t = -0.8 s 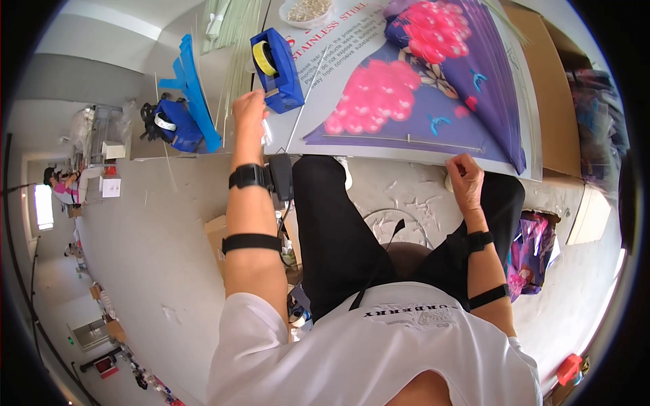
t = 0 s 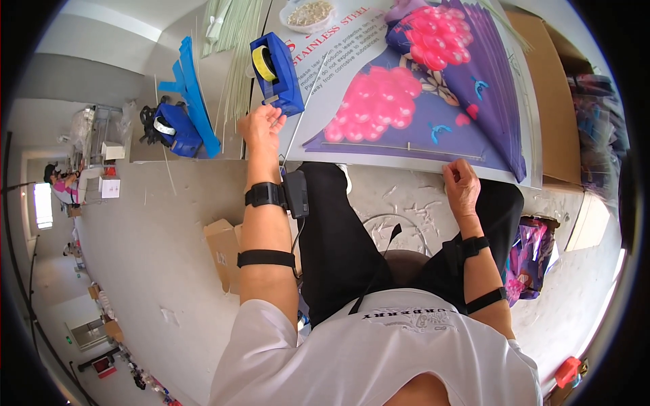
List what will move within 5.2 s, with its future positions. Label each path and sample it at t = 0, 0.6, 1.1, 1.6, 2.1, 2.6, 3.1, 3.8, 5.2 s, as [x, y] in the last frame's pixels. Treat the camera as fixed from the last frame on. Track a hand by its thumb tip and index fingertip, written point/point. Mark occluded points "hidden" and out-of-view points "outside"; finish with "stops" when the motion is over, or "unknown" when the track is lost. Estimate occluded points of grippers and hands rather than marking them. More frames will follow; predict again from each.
small strip of clear tape: [271, 99] hidden hidden hidden [378, 124] [393, 123] [393, 125] [400, 123] [396, 143]
small strip of clear tape: hidden hidden [271, 99] [277, 120] [398, 135] [414, 142] [413, 145] [415, 149] [406, 146]
left hand: [269, 105]/[268, 106] [259, 102]/[250, 101] [259, 94]/[245, 88] [274, 118]/[268, 120] [393, 139]/[376, 123] [409, 147]/[393, 127] [409, 149]/[394, 130] [401, 151]/[401, 123] [395, 144]/[395, 144]
right hand: [448, 168]/[454, 174] [447, 168]/[453, 173] [447, 169]/[452, 173] [445, 169]/[450, 173] [443, 170]/[447, 170] [445, 169]/[449, 170] [434, 155]/[439, 156] [418, 152]/[429, 153] [412, 146]/[431, 148]

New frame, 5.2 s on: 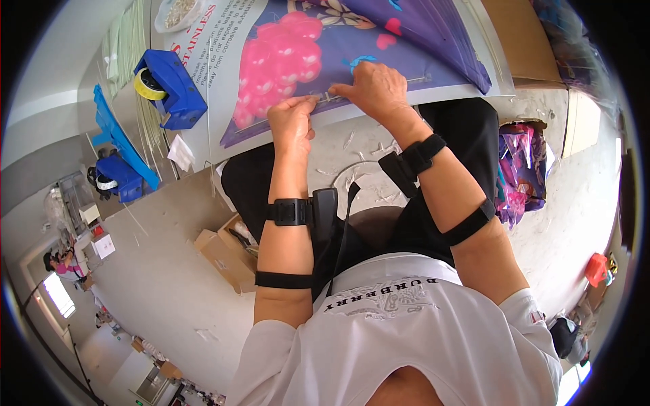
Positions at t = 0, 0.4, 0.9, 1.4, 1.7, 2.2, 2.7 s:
left hand: [315, 99]/[316, 99] [315, 101]/[317, 99] [313, 109]/[311, 97] [326, 123]/[309, 91] [338, 127]/[315, 92] [263, 134]/[250, 114] [244, 120]/[240, 120]
right hand: [336, 93]/[361, 85] [333, 104]/[358, 93] [334, 106]/[355, 93] [341, 104]/[357, 86] [348, 118]/[339, 84] [395, 108]/[382, 74] [395, 110]/[380, 75]

